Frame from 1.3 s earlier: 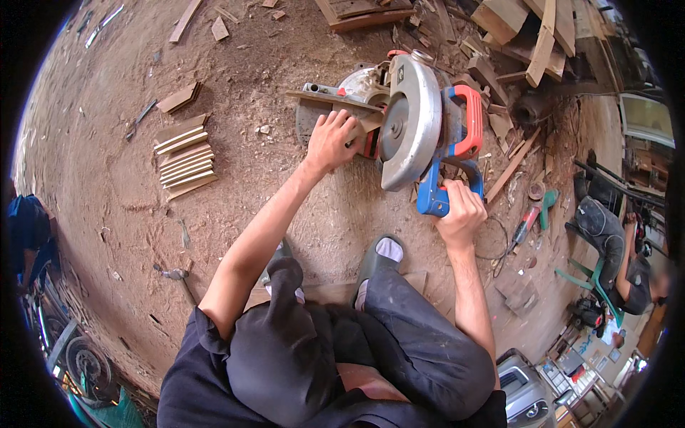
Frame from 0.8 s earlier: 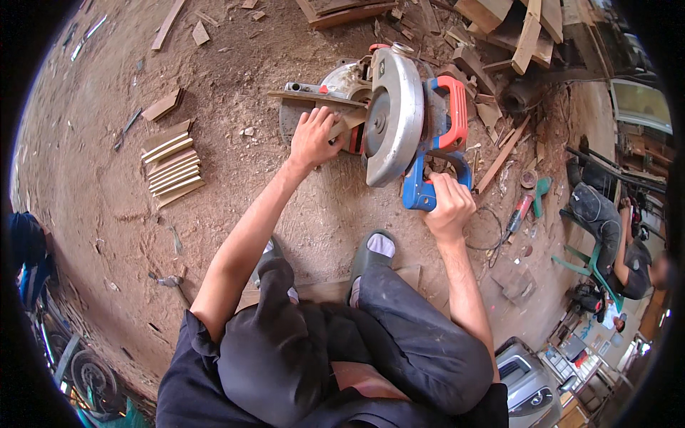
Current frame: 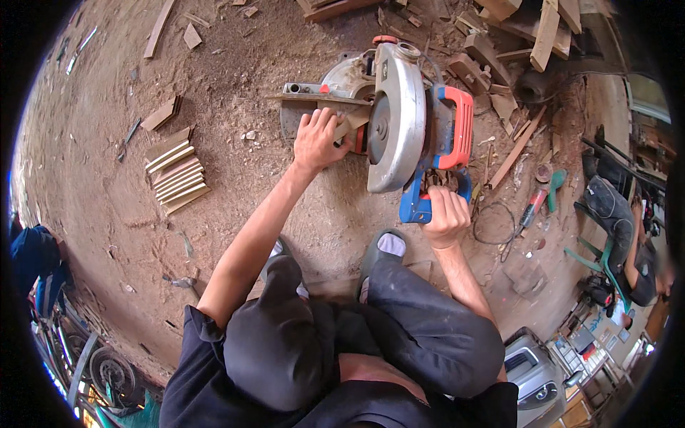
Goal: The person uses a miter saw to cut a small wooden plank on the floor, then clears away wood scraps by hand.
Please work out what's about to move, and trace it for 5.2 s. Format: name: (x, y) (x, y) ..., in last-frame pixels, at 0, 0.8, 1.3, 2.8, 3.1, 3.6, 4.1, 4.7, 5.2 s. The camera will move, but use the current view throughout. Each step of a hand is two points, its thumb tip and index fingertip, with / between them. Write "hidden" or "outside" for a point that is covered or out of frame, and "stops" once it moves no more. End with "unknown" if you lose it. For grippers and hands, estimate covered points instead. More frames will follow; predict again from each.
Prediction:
miter saw with blue handle: (410, 126) (407, 127) (407, 126) (437, 96) (424, 100) (432, 103) stops
small light wooden plank: (349, 124) (350, 124) (350, 123) (331, 136) (367, 132) (380, 229) (391, 176) (403, 171) (418, 172)
left hand: (344, 137)/(342, 118) (344, 140)/(341, 119) (344, 140)/(340, 119) (329, 151)/(321, 134) (366, 156)/(361, 139) (367, 242)/(377, 220) (303, 252)/(305, 235) (294, 244)/(298, 233) (296, 245)/(303, 237)
right hand: (426, 196)/(432, 188) (423, 198)/(430, 190) (421, 197)/(428, 189) (480, 148)/(500, 120) (477, 144)/(498, 122) (422, 232)/(429, 215) (404, 196)/(410, 185) (405, 192)/(404, 186) (433, 188)/(431, 179)

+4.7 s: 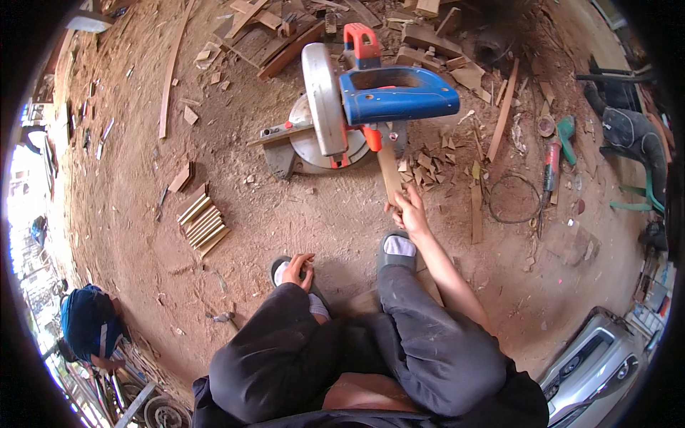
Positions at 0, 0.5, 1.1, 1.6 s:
small light wooden plank: (390, 174) (387, 166) (351, 242) (273, 223)
left hand: (310, 267)/(313, 256) (312, 266)/(317, 258) (320, 264)/(317, 256) (258, 235)/(265, 233)
right hand: (397, 193)/(397, 188) (405, 175)/(402, 168) (366, 242)/(363, 242) (363, 236)/(358, 234)

